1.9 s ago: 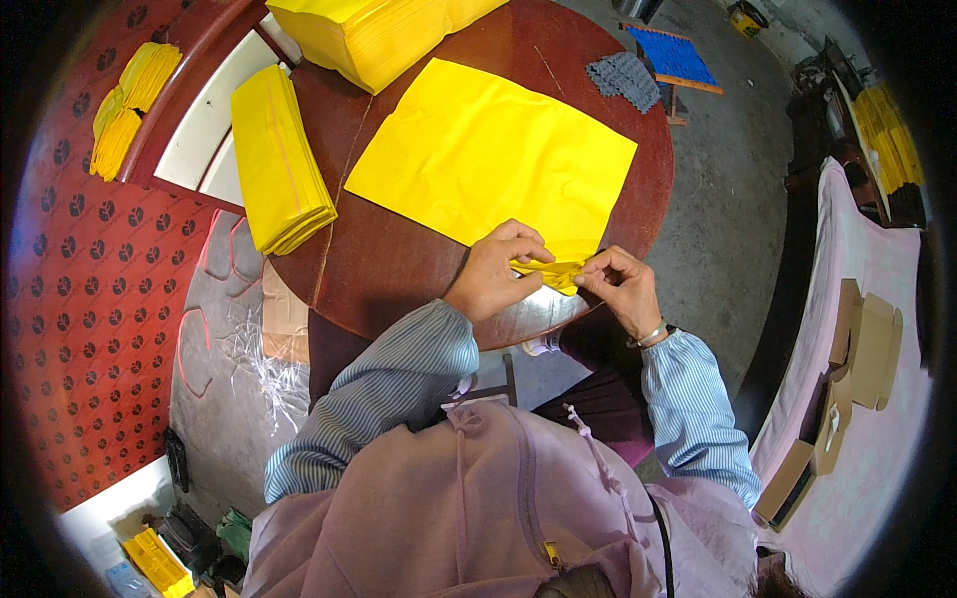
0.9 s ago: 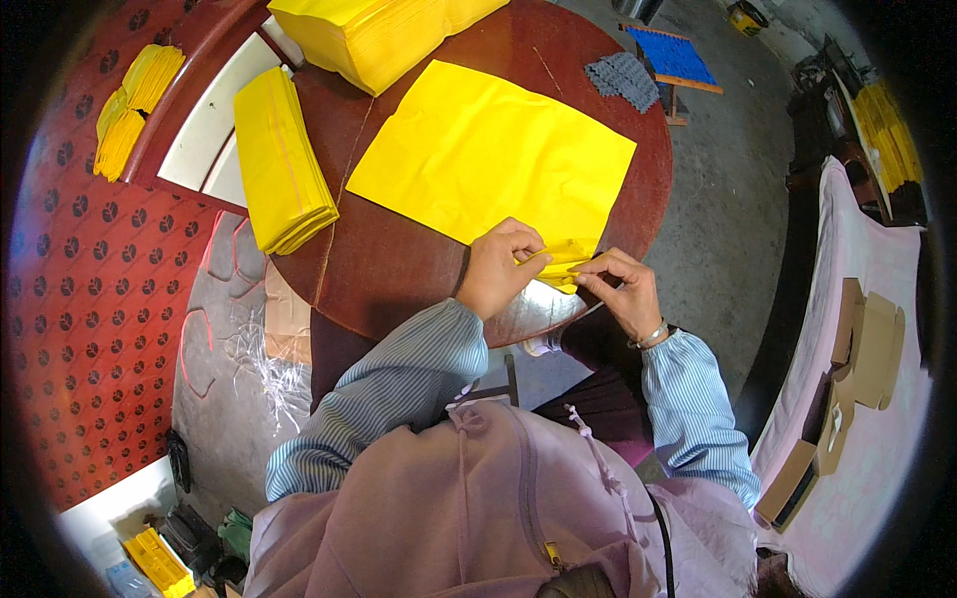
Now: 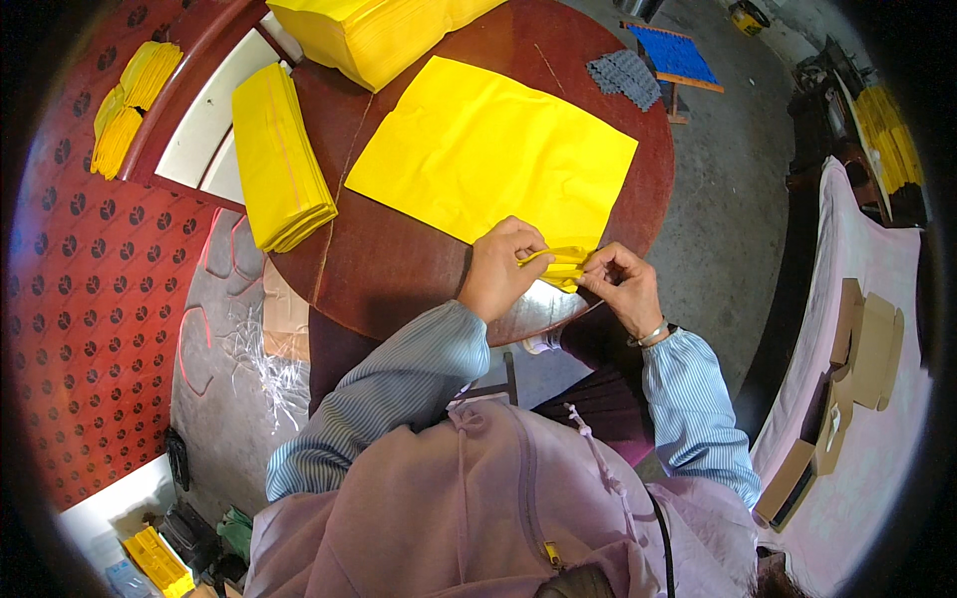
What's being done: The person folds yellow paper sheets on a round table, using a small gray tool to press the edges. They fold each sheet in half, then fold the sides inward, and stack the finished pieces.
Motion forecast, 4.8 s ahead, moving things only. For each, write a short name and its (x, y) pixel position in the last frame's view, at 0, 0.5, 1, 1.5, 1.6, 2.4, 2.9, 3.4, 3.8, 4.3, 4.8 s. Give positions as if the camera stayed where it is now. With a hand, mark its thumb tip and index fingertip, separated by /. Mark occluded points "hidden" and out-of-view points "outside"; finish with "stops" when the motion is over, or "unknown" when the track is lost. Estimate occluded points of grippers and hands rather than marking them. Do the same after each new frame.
right hand: (579, 277)/(583, 271) (579, 278)/(581, 271) (578, 276)/(584, 272) (579, 280)/(582, 273) (578, 280)/(583, 275) (578, 279)/(580, 271) (578, 277)/(585, 273) (577, 278)/(584, 274) (615, 228)/(611, 229) (634, 112)/(639, 93) (588, 291)/(585, 273)

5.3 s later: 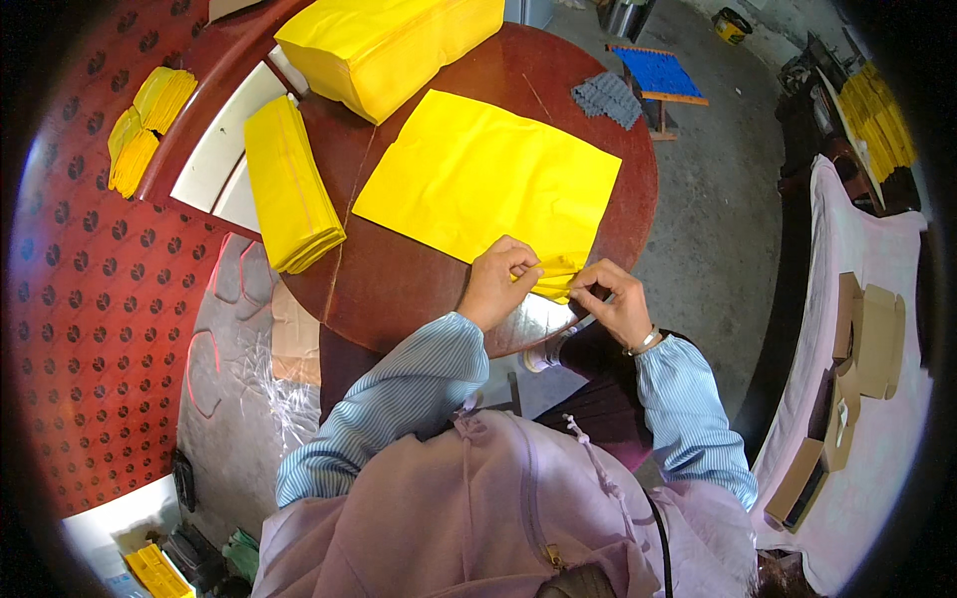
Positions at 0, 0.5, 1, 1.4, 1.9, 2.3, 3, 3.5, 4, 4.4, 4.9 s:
right hand: (575, 293)/(578, 286) (573, 288)/(577, 282) (574, 294)/(576, 285) (571, 291)/(576, 285) (570, 289)/(575, 283) (571, 289)/(576, 280) (573, 290)/(577, 285) (573, 290)/(576, 284) (572, 289)/(576, 283) (573, 283)/(577, 276) (544, 285)/(551, 256)

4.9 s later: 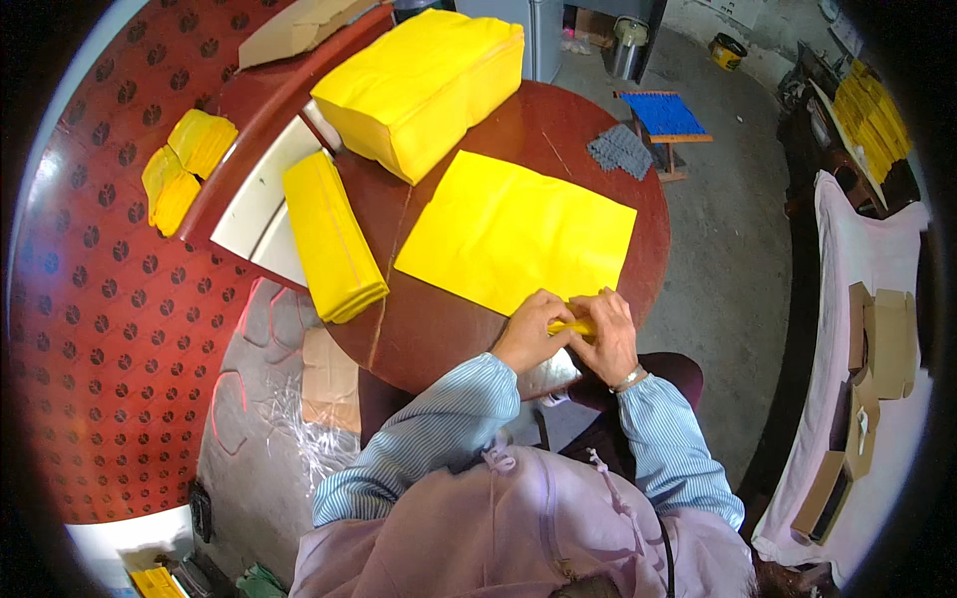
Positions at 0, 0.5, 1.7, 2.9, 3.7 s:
thin flat stack of yellow paper: (516, 236) (529, 262) (534, 238) stops
left hand: (566, 327)/(564, 318) (529, 312)/(526, 300) (443, 294)/(424, 265) (441, 296)/(407, 262) (527, 297)/(501, 250)
right hand: (572, 332)/(577, 304) (601, 348)/(600, 334) (623, 299)/(624, 293) (620, 311)/(640, 290) (590, 294)/(605, 258)

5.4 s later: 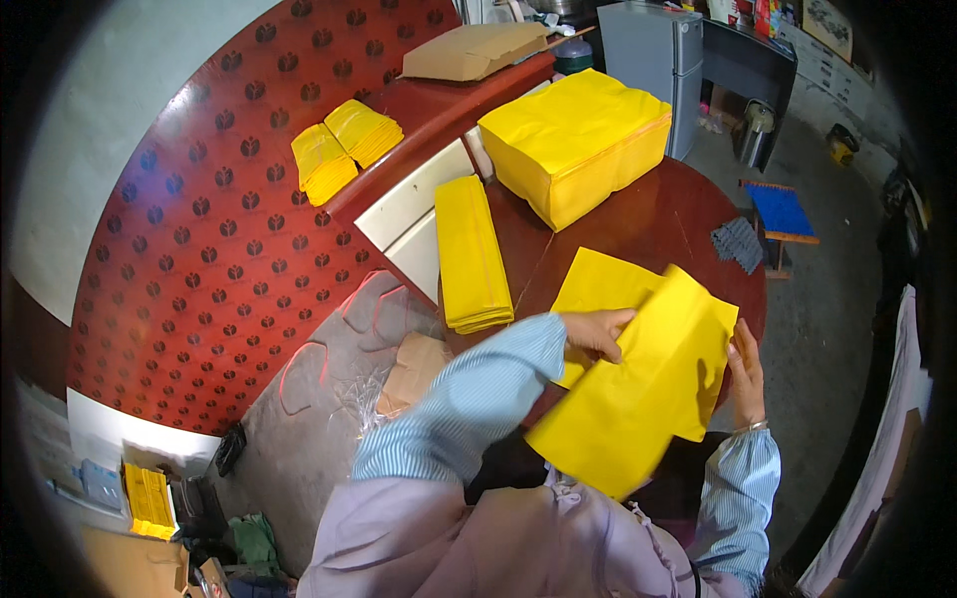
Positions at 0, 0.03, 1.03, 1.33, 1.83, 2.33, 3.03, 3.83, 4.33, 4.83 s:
folded yellow paper sheets: (628, 383) (621, 387) (626, 370) (626, 369) (624, 364) (629, 354) (628, 351) (630, 349) stops
left hand: (621, 362)/(650, 334) (615, 358)/(647, 337) (603, 359)/(620, 350) (602, 360)/(617, 353) (554, 340)/(562, 332) (553, 346)/(548, 316) (550, 338)/(531, 306) (566, 342)/(587, 318) (632, 360)/(617, 308) (598, 344)/(589, 302)
right hand: (720, 351)/(734, 324) (721, 350)/(737, 323) (718, 405)/(720, 379) (703, 418)/(698, 401) (698, 410)/(700, 396) (707, 397)/(709, 391) (710, 394)/(731, 379) (706, 388)/(711, 376) (677, 370)/(686, 346) (695, 375)/(712, 346)

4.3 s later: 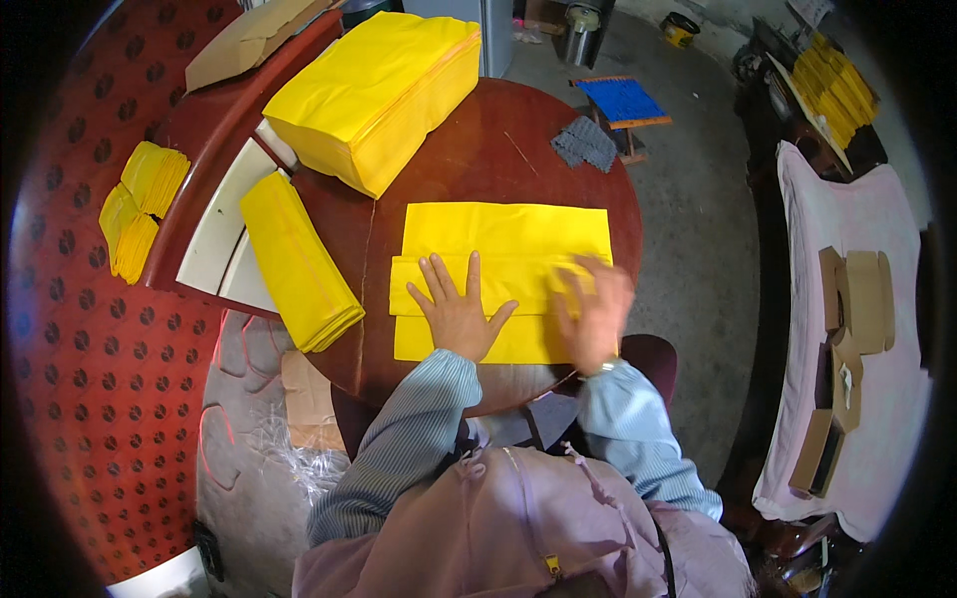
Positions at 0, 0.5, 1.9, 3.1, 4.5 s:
left hand: (508, 302)/(471, 254) (465, 299)/(438, 259) (449, 304)/(437, 296) (456, 312)/(459, 305) (469, 323)/(488, 307)
right hand: (560, 297)/(561, 271) (582, 292)/(590, 258) (525, 307)/(527, 300) (526, 319)/(523, 306) (580, 319)/(586, 310)

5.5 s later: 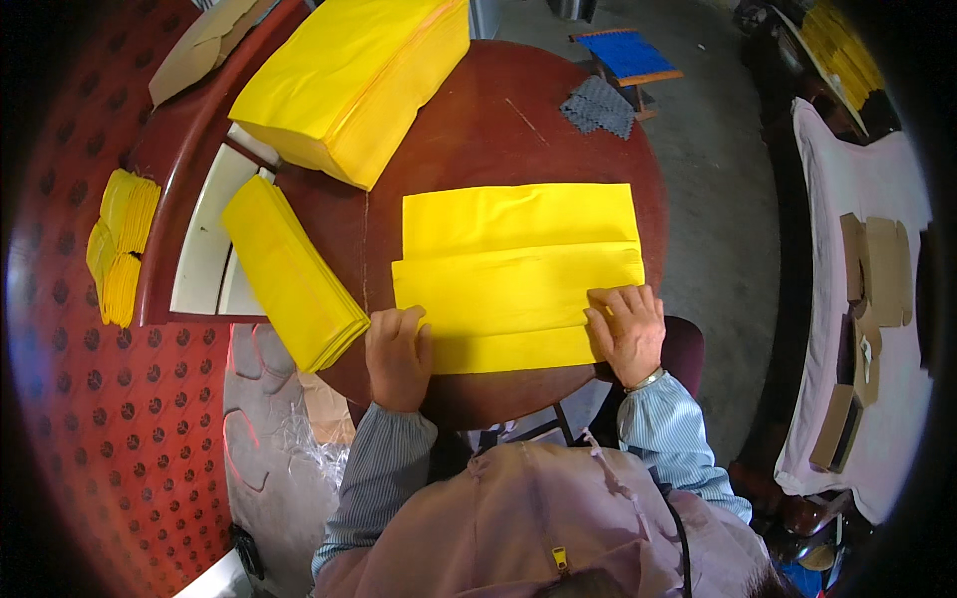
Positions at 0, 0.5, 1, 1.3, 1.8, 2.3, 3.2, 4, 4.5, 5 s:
folded yellow paper sheets: (517, 292) (515, 289) (518, 290) (521, 291) (524, 289) (522, 289) (519, 301) (266, 260) (300, 267) (294, 271)
left hand: (427, 325)/(420, 314) (424, 332)/(413, 320) (483, 312)/(474, 303) (541, 300)/(529, 254) (544, 303)/(525, 249) (502, 292)/(467, 246) (520, 371)/(531, 350) (244, 258)/(250, 235) (274, 259)/(279, 251) (267, 275)/(255, 265)
right hand: (594, 312)/(599, 295) (594, 313)/(600, 291) (597, 313)/(605, 289) (598, 314)/(605, 292) (551, 309)/(555, 270) (568, 280)/(587, 233) (597, 296)/(588, 266) (312, 316)/(306, 274) (335, 279)/(343, 275) (347, 293)/(355, 289)

